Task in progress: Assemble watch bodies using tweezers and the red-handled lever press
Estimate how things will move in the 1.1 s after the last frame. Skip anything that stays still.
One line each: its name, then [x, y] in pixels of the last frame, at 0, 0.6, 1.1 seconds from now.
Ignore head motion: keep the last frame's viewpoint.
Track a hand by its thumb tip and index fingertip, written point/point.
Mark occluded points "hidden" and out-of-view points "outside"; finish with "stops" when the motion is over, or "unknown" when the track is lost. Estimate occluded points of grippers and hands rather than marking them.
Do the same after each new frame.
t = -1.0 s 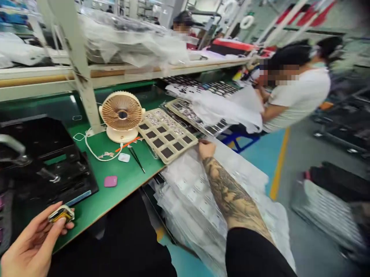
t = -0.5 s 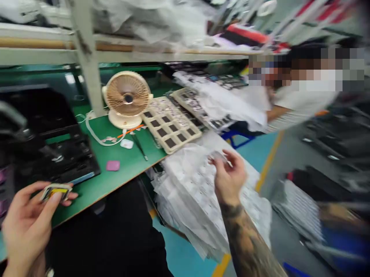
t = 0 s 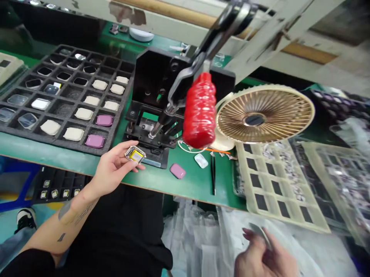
cream watch back cover: [258, 234] [128, 173] [142, 158]
right hand: [253, 233]/[259, 229] [135, 176]/[123, 170] [146, 165]/[139, 155]

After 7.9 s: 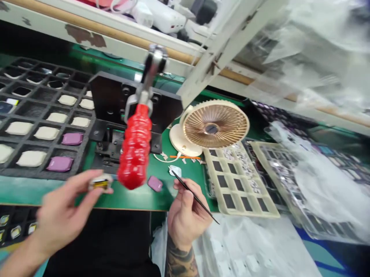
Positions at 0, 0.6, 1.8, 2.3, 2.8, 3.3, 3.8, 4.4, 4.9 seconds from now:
black tweezers: [195, 197] [147, 188] [142, 190] [148, 190] [147, 191] [143, 190] [181, 196] [197, 186] hidden
open watch body with yellow battery: hidden [119, 177] hidden [118, 179] [121, 177] [119, 179] [115, 176] [121, 182] [129, 186]
right hand: [184, 189]/[185, 184] [138, 183]/[139, 180] [132, 189]/[125, 180] [138, 189]/[133, 183] [137, 185]/[135, 184] [143, 188]/[139, 188] [180, 195]/[173, 197] [187, 180]/[190, 172] [182, 174]/[179, 170]

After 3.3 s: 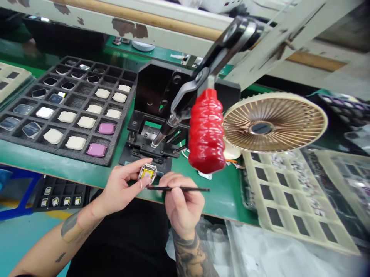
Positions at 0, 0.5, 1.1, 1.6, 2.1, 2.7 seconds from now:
black tweezers: [178, 189] [220, 203] [230, 194] hidden hidden hidden
open watch body with yellow battery: [147, 174] [144, 170] [150, 176] [156, 182] [158, 182] [168, 187]
left hand: [151, 180]/[153, 160] [146, 170]/[148, 156] [152, 180]/[151, 168] [156, 187]/[157, 172] [157, 185]/[155, 169] [163, 190]/[167, 188]
right hand: [176, 187]/[170, 186] [223, 200]/[212, 201] [222, 186]/[226, 177] [216, 178]/[211, 173] [196, 171]/[201, 170] [182, 185]/[182, 186]

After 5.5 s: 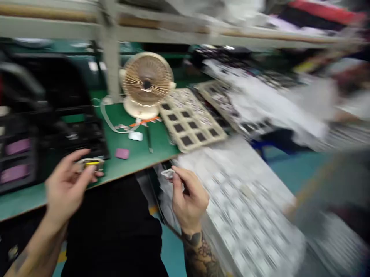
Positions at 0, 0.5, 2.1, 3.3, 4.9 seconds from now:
open watch body with yellow battery: [92, 164] [70, 156] [71, 170] [45, 170] hidden
cream watch back cover: [168, 174] [63, 175] [70, 169] [44, 168] hidden
left hand: [93, 169]/[87, 154] [71, 156]/[73, 147] [75, 176]/[69, 165] [47, 171]/[56, 167] unknown
right hand: [174, 175]/[171, 168] [75, 179]/[58, 180] [67, 126]/[43, 88] [73, 169]/[38, 169] [146, 137]/[145, 132]

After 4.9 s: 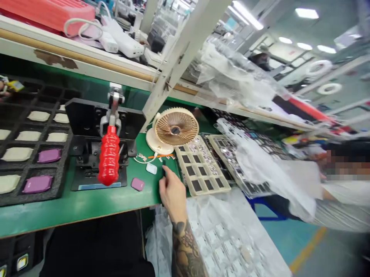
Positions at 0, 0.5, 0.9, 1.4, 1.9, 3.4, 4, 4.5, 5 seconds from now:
black tweezers: [164, 170] [174, 182] [130, 206] [119, 210] [192, 200] [141, 198] [150, 191] [173, 138] [162, 173]
open watch body with yellow battery: hidden [67, 175] [109, 186] [110, 182] [105, 185] [107, 184] [106, 184] [109, 188] [110, 190]
right hand: [165, 176]/[164, 169] [169, 181]/[170, 179] [121, 196]/[114, 191] [115, 190]/[108, 189] [178, 189]/[170, 174] [124, 193]/[122, 189] [134, 189]/[133, 184] [165, 141]/[163, 139] [160, 179]/[163, 171]

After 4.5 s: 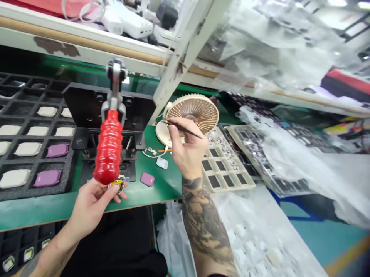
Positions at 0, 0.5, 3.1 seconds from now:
black tweezers: [185, 129] [173, 167] [173, 167]
right hand: [177, 132]/[174, 130] [172, 174]/[175, 165] [197, 209]/[202, 200]

